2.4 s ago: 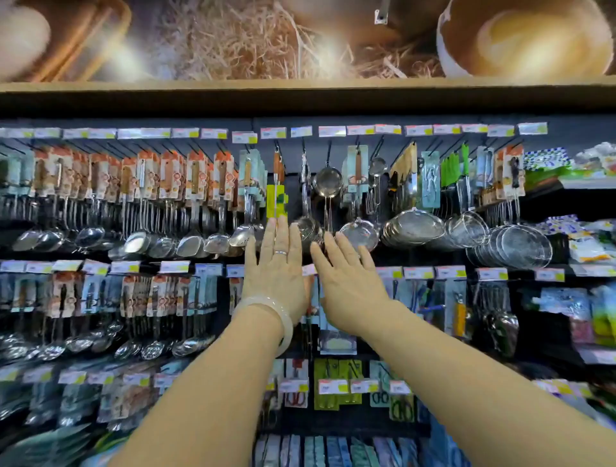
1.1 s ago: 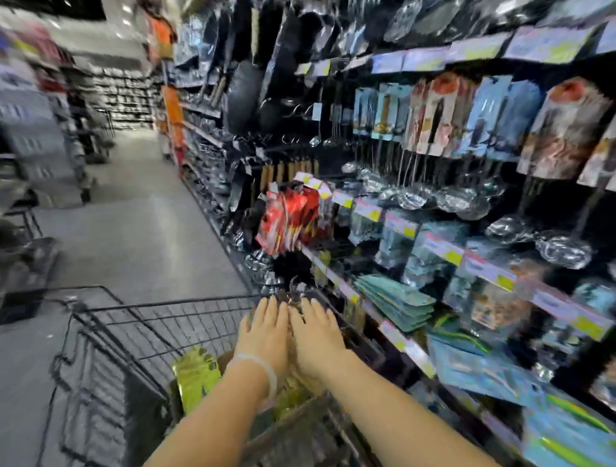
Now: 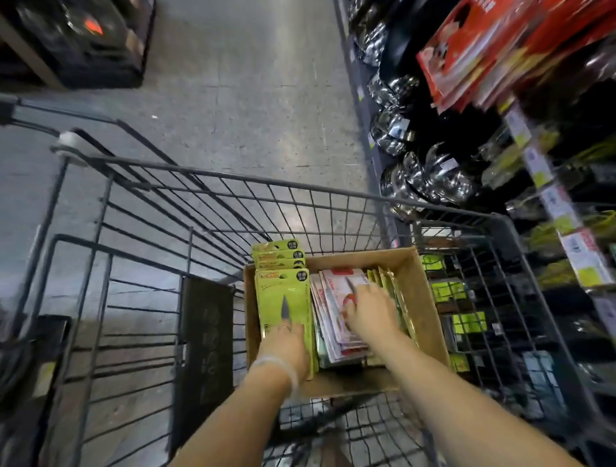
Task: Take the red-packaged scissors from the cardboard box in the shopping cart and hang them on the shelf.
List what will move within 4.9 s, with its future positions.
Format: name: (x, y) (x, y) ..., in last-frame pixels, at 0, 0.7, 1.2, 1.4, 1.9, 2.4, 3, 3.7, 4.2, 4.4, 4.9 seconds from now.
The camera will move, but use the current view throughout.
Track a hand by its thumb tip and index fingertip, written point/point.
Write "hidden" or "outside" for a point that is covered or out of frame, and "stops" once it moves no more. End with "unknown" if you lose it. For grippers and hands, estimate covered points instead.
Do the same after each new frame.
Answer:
red kitchen scissors pack: (346, 303) (359, 298) (359, 314) (366, 310) outside hidden hidden hidden hidden hidden hidden
red kitchen scissors pack: hidden hidden (324, 306) (325, 305) outside hidden hidden hidden hidden hidden hidden
left hand: (305, 348)/(298, 323) (350, 305)/(341, 315) (328, 307)/(339, 317) (329, 322)/(338, 315) outside/(501, 466) unknown
right hand: (345, 297)/(355, 288) (360, 299)/(377, 300) (359, 320)/(364, 308) (361, 323)/(367, 310) outside unknown

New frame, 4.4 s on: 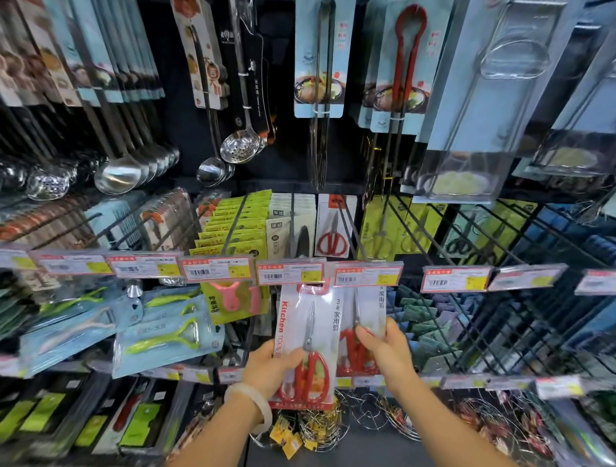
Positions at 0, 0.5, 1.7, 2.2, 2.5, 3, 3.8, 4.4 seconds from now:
red kitchen scissors pack: (361, 322) (357, 303) (337, 229) (337, 229) (337, 229) hidden hidden hidden
red kitchen scissors pack: (308, 345) (317, 346) (351, 314) (354, 315) (353, 310) (337, 233) stops
left hand: (306, 353)/(302, 345) (312, 354)/(308, 345) (326, 313)/(324, 323) (329, 313)/(327, 323) (328, 304)/(328, 314) (278, 356)/(263, 315) outside outside
right hand: (355, 329)/(361, 318) (364, 297)/(367, 300) (362, 311)/(361, 310) (366, 313)/(361, 308) (365, 301)/(362, 299) (303, 352)/(312, 334) outside outside

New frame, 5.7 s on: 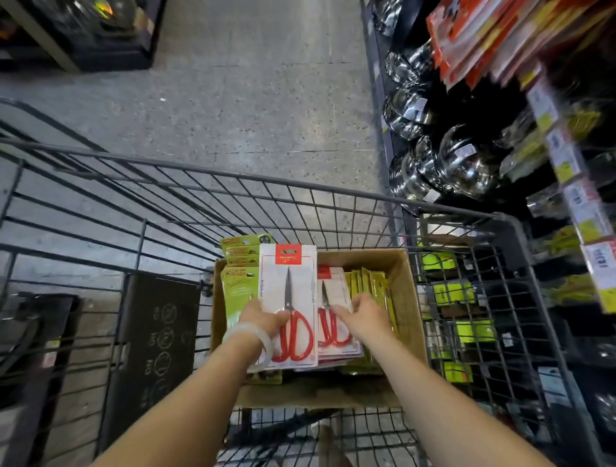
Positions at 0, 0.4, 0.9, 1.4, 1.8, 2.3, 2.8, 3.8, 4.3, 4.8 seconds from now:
red scissors on white card: (288, 306) (278, 313) (312, 449) hidden hidden hidden hidden hidden hidden hidden
red scissors on white card: (334, 311) (332, 318) outside hidden hidden hidden hidden hidden hidden hidden
left hand: (290, 310)/(276, 307) (279, 314)/(269, 306) (316, 403)/(306, 391) unknown
right hand: (332, 305)/(349, 301) (333, 320)/(346, 314) (400, 435)/(405, 398) unknown

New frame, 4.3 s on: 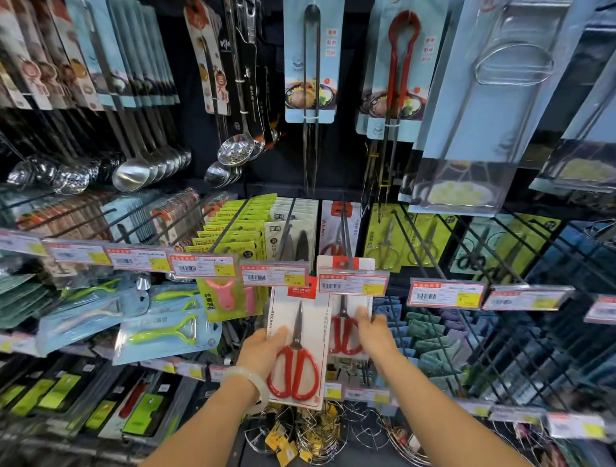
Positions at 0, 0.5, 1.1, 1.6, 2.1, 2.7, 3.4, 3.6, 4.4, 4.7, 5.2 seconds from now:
red scissors on white card: (297, 343) (323, 354) (343, 329) (334, 245) stops
red scissors on white card: (346, 308) (340, 244) (340, 244) hidden hidden hidden hidden hidden hidden hidden hidden
left hand: (285, 327)/(287, 335) (306, 337)/(300, 339) (321, 317)/(323, 331) (306, 339)/(281, 317) (107, 466)/(98, 404) outside outside outside outside outside outside
right hand: (362, 305)/(372, 314) (339, 346)/(339, 346) (362, 316)/(358, 322) (342, 333)/(357, 325) (154, 437)/(140, 399) outside outside outside outside outside outside

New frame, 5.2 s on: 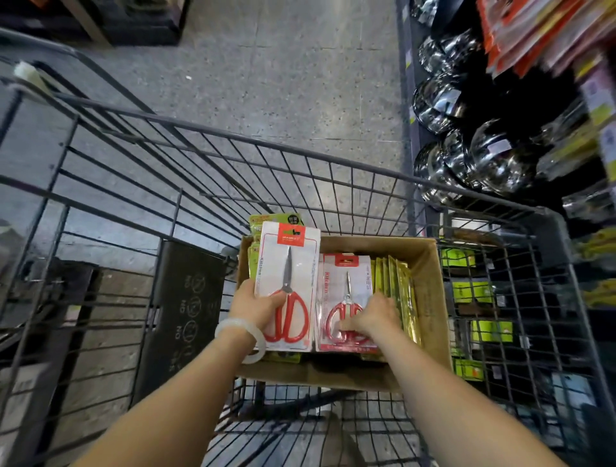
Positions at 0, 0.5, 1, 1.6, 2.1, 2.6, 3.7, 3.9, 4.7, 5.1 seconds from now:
red scissors on white card: (287, 286) (293, 325) hidden hidden hidden hidden hidden hidden hidden hidden
red kitchen scissors pack: (346, 301) (385, 322) hidden hidden hidden hidden hidden hidden hidden hidden
left hand: (284, 289)/(272, 280) (289, 334)/(276, 305) unknown
right hand: (335, 323)/(367, 302) (377, 342)/(390, 322) unknown

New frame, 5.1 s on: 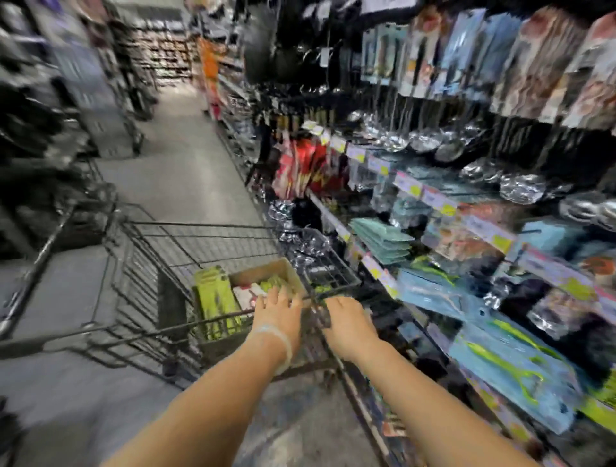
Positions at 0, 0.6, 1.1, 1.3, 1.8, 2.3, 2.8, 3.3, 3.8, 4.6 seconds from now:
red scissors on white card: (250, 297) (250, 297) (250, 297) (250, 297) (255, 299) (244, 272) (219, 286) (229, 262) (278, 230) outside
red scissors on white card: hidden hidden hidden hidden hidden hidden (250, 299) (256, 258) (315, 232) outside
left hand: (292, 322)/(294, 285) (216, 283)/(205, 265) (233, 291)/(228, 285) (239, 302)/(234, 298) (239, 303)/(233, 301) (241, 272)/(234, 280) (215, 284)/(208, 289) (227, 262)/(222, 264) (275, 231)/(271, 235) outside/(614, 460)
right hand: (323, 328)/(328, 303) (245, 279)/(250, 263) (259, 286)/(260, 281) (258, 296)/(260, 291) (249, 302)/(269, 293) (244, 271)/(249, 269) (248, 305)/(263, 296) (258, 267)/(262, 262) (308, 240)/(318, 238) outside

